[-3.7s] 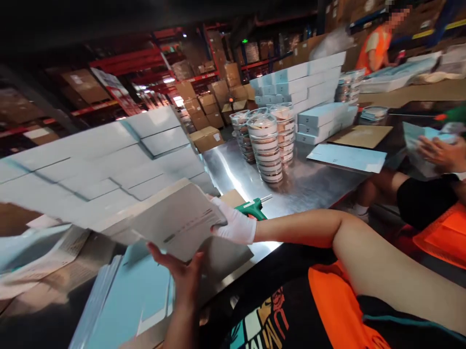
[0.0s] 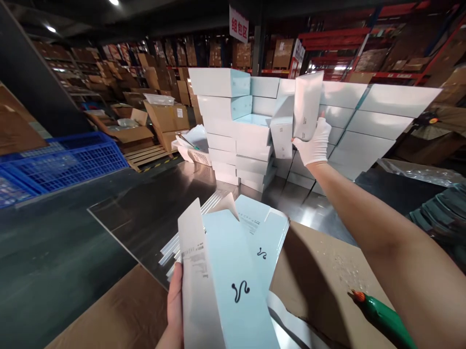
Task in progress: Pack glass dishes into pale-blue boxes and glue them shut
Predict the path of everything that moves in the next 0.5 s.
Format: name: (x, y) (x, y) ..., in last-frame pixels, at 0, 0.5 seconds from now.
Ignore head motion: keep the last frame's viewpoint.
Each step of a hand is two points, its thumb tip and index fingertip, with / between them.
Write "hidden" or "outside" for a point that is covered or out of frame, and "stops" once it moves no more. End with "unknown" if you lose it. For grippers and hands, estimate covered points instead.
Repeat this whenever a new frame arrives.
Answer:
sealed pale-blue box: (308, 105) (303, 182)
sealed pale-blue box: (282, 128) (283, 186)
right hand: (292, 139)/(315, 113) (289, 175)/(304, 161)

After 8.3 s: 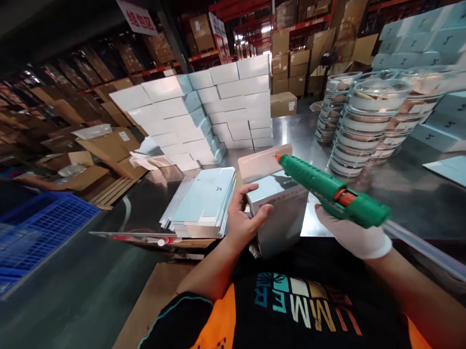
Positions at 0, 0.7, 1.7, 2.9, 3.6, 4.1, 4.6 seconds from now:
pale-blue box: (277, 206) (278, 213) (292, 223) hidden (269, 188) (294, 209) (281, 202)
green glue gun: (335, 192) (297, 190) stops
round glass dish: (377, 95) (377, 95) (377, 95) (377, 95) (382, 72) (294, 181) hidden
left hand: (271, 205)/(256, 188) (254, 206)/(250, 190) (282, 215)/(288, 204) unknown

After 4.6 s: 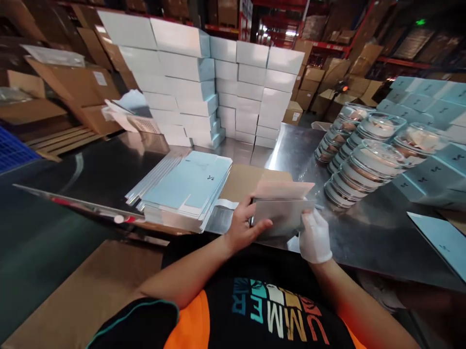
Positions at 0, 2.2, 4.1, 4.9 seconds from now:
pale-blue box: (280, 213) (271, 216) (238, 140) (238, 140)
pale-blue box: (189, 182) (189, 182) (189, 182) (238, 178)
left hand: (269, 222)/(268, 213) (258, 204)/(254, 193) (227, 125)/(226, 132) (226, 160)/(216, 160)
right hand: (289, 214)/(288, 199) (312, 194)/(308, 203) (314, 239)/(315, 232) (314, 220)/(312, 206)

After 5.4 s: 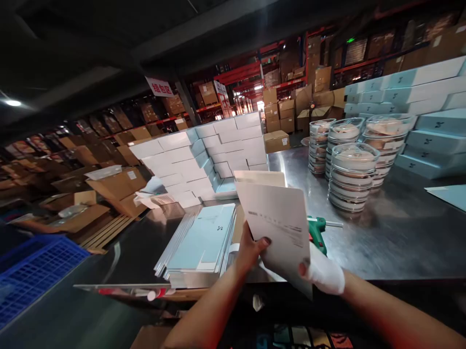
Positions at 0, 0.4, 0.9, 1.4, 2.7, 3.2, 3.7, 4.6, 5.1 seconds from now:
pale-blue box: (275, 228) (275, 236) (278, 246) (274, 236) (270, 236) (272, 237) (278, 247) (286, 250) (234, 181)
green glue gun: (316, 231) (316, 231) (316, 231) hidden hidden (326, 208) (311, 230) stops
left hand: (267, 240)/(260, 217) (268, 247)/(249, 215) (272, 260)/(253, 232) (275, 266)/(245, 239) (268, 233)/(257, 219) (266, 233)/(254, 220) (259, 229)/(254, 218) (281, 252)/(276, 238) (226, 217)/(195, 198)
right hand: (302, 252)/(275, 216) (286, 226)/(285, 201) (288, 221)/(291, 206) (286, 224)/(285, 213) unknown

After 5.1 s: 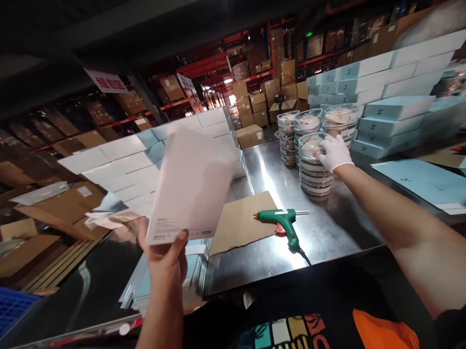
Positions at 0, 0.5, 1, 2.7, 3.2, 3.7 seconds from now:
pale-blue box: (193, 186) (236, 216) (272, 240) (240, 252) (245, 251) (241, 255)
green glue gun: (282, 222) (282, 222) hidden hidden (280, 232) hidden
round glass dish: (315, 147) (329, 130) (255, 230) hidden hidden hidden
left hand: (187, 228)/(149, 212) (229, 250)/(208, 233) (255, 268)/(239, 245) (225, 250)/(223, 237) (245, 255)/(235, 239) (219, 247)/(221, 236)
right hand: (314, 149)/(318, 145) (334, 122)/(337, 133) (273, 216)/(262, 202) unknown

